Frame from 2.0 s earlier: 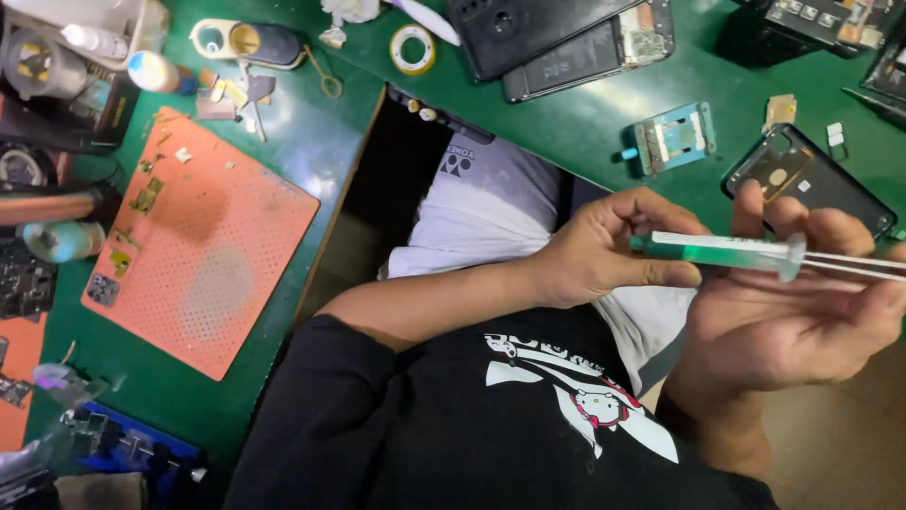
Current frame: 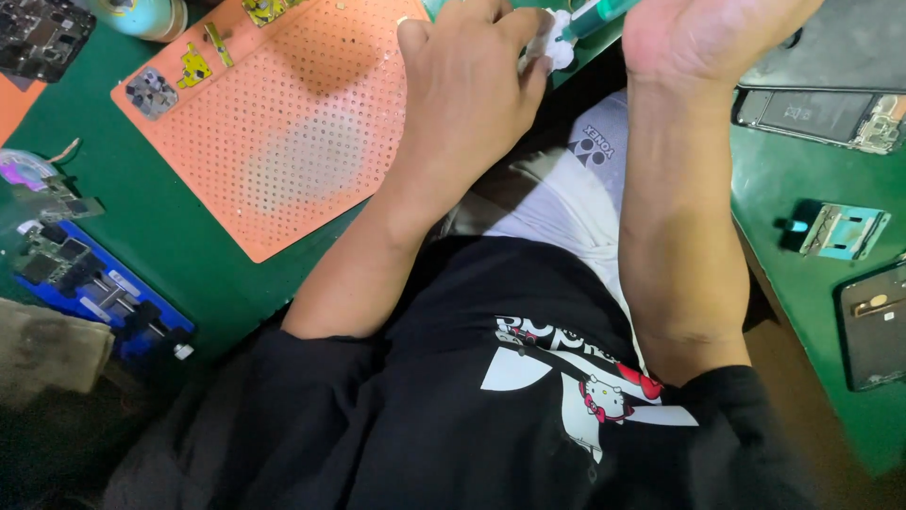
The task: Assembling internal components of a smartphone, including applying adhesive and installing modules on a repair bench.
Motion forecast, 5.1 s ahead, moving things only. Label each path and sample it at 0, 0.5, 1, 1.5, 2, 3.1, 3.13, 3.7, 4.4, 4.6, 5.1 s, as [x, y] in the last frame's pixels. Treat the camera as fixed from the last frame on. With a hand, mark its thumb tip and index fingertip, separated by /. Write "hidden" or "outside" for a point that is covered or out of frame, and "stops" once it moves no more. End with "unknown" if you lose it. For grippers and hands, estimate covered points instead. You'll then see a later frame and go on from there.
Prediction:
green ink syringe: hidden hidden hidden [848, 293] [800, 313] [799, 309] [800, 302] [791, 255] [788, 297] [793, 307] [793, 308]
metal tweezers: hidden hidden hidden outside outside [856, 426] [855, 426] [848, 440] [855, 433] [861, 437] [843, 437]
left hand: [538, 56]/[542, 32] [539, 58]/[538, 37] [529, 82]/outside [846, 310]/[886, 289] [799, 314]/[819, 316] [792, 310]/[820, 306] [791, 311]/[823, 308] [832, 297]/[819, 299] [823, 322]/[804, 309] [835, 325]/[798, 304] [833, 316]/[807, 301]

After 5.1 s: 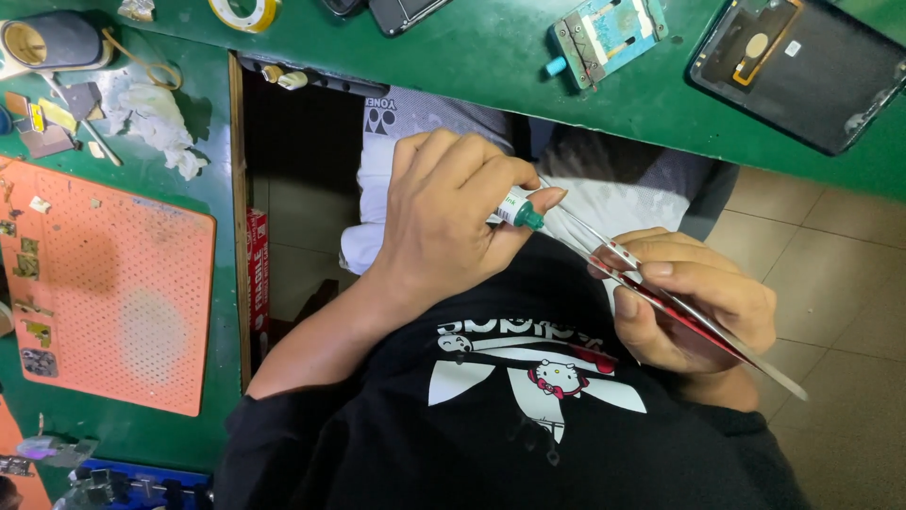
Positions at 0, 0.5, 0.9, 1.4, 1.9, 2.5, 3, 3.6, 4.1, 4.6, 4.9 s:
green ink syringe: [512, 208] [514, 209] [516, 211] [517, 211] [502, 142] [526, 97] stops
metal tweezers: [677, 305] [676, 304] [676, 302] [686, 298] [694, 178] [639, 151] [636, 148] stops
left hand: [555, 187]/[527, 187] [554, 185]/[527, 188] [552, 183]/[527, 187] [551, 180]/[526, 185] [548, 117]/[506, 131] [564, 72]/[520, 90] stops
right hand: [621, 294]/[650, 270] [619, 292]/[649, 270] [615, 286]/[645, 267] [636, 288]/[664, 269] [667, 174]/[683, 152] [624, 156]/[635, 138] [619, 147]/[631, 133] stops

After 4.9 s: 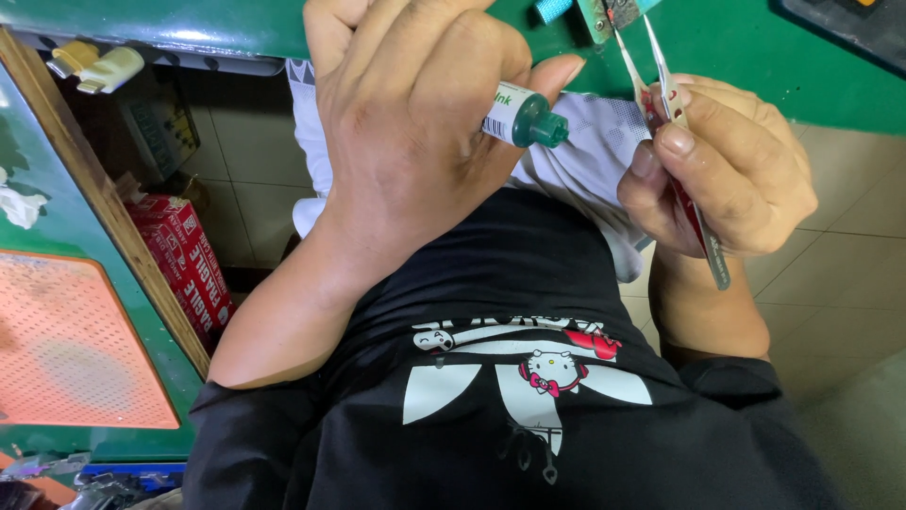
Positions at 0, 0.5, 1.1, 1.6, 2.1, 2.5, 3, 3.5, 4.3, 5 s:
metal tweezers: [675, 153] [679, 156] [682, 155] [681, 159] [681, 158] [684, 158] [737, 159] [692, 156] stops
left hand: [567, 69]/[505, 81] [567, 69]/[503, 85] [568, 70]/[504, 81] [565, 62]/[505, 84] [562, 69]/[505, 89] [563, 63]/[506, 89] [560, 65]/[502, 88] [565, 63]/[498, 86] [561, 55]/[500, 90] [557, 53]/[498, 96]
right hand: [650, 147]/[671, 136] [656, 148]/[675, 138] [655, 148]/[675, 136] [653, 151]/[676, 135] [654, 151]/[677, 139] [654, 152]/[678, 137] [710, 171]/[756, 139] [666, 159]/[697, 128] [661, 156]/[684, 126] [660, 159]/[688, 129]

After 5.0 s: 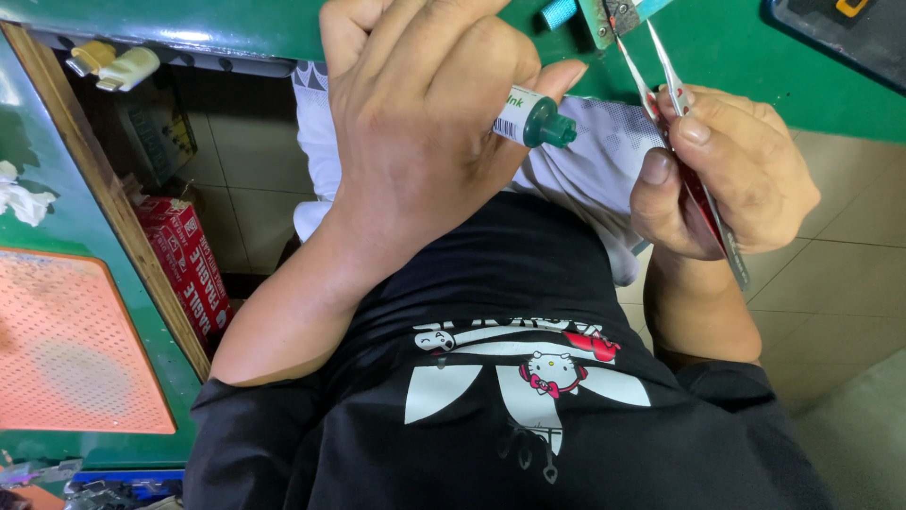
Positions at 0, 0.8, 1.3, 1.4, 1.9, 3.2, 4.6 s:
green ink syringe: [521, 116] [502, 129] hidden hidden [539, 275] [658, 387] outside
metal tweezers: [687, 153] [810, 392] outside outside outside outside hidden
small green syringe cap: hidden hidden hidden hidden outside [771, 359] outside
left hand: [564, 49]/[506, 91] [568, 126]/[506, 119] unknown
right hand: [660, 156]/[687, 125] [748, 312]/[793, 248] [760, 382]/[759, 264] [847, 487]/[727, 291] outside [740, 350]/[786, 337] outside

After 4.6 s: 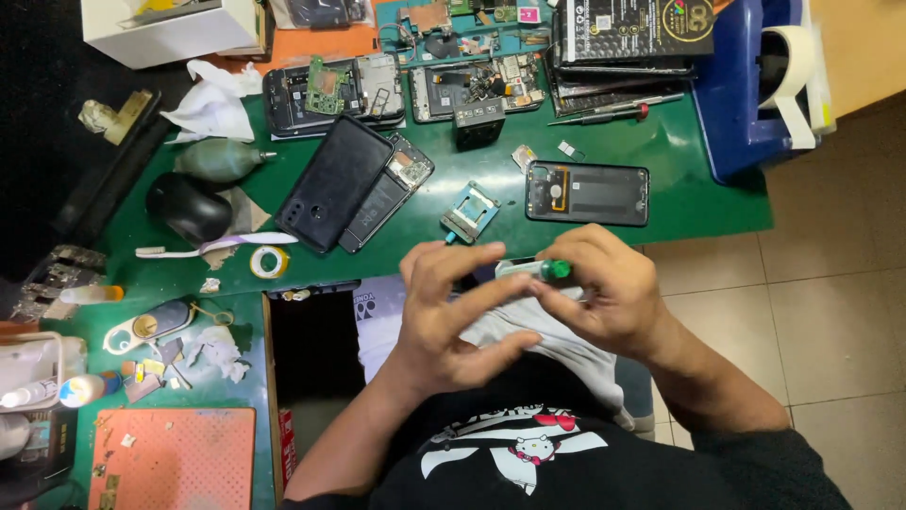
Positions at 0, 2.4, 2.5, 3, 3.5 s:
metal tweezers: hidden [247, 318] [206, 300] [169, 291] [163, 316]
left hand: [542, 327]/[525, 279] [345, 301]/[357, 301] [288, 300]/[313, 284] [237, 293]/[257, 278] [338, 284]/[320, 305]
right hand: [528, 285]/[535, 260] [608, 251]/[584, 218] [547, 316]/[522, 288] [522, 343]/[506, 318] [515, 319]/[528, 329]

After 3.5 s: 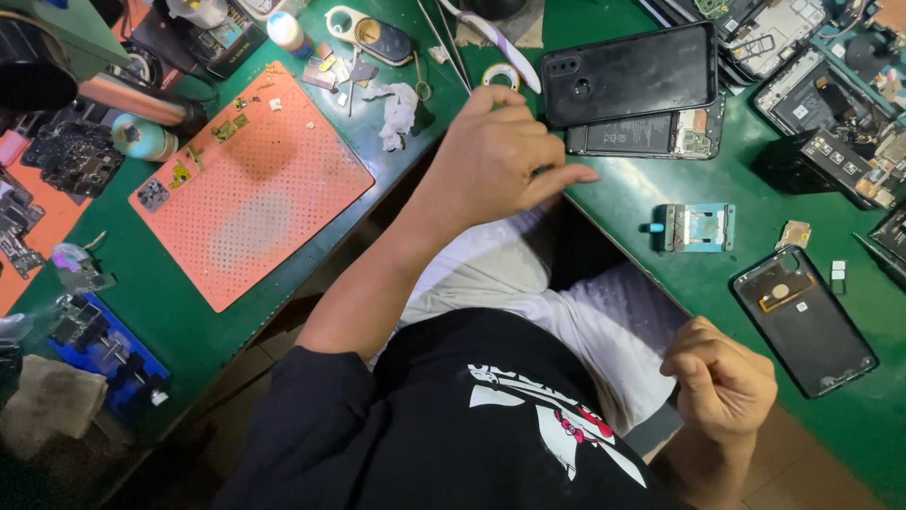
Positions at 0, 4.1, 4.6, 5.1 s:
black UV lamp with fan: [817, 166] [706, 292] [703, 278] [696, 258]
right hand: [683, 360]/[667, 372] [699, 302]/[755, 277] [689, 295]/[756, 255] [692, 281]/[762, 240]

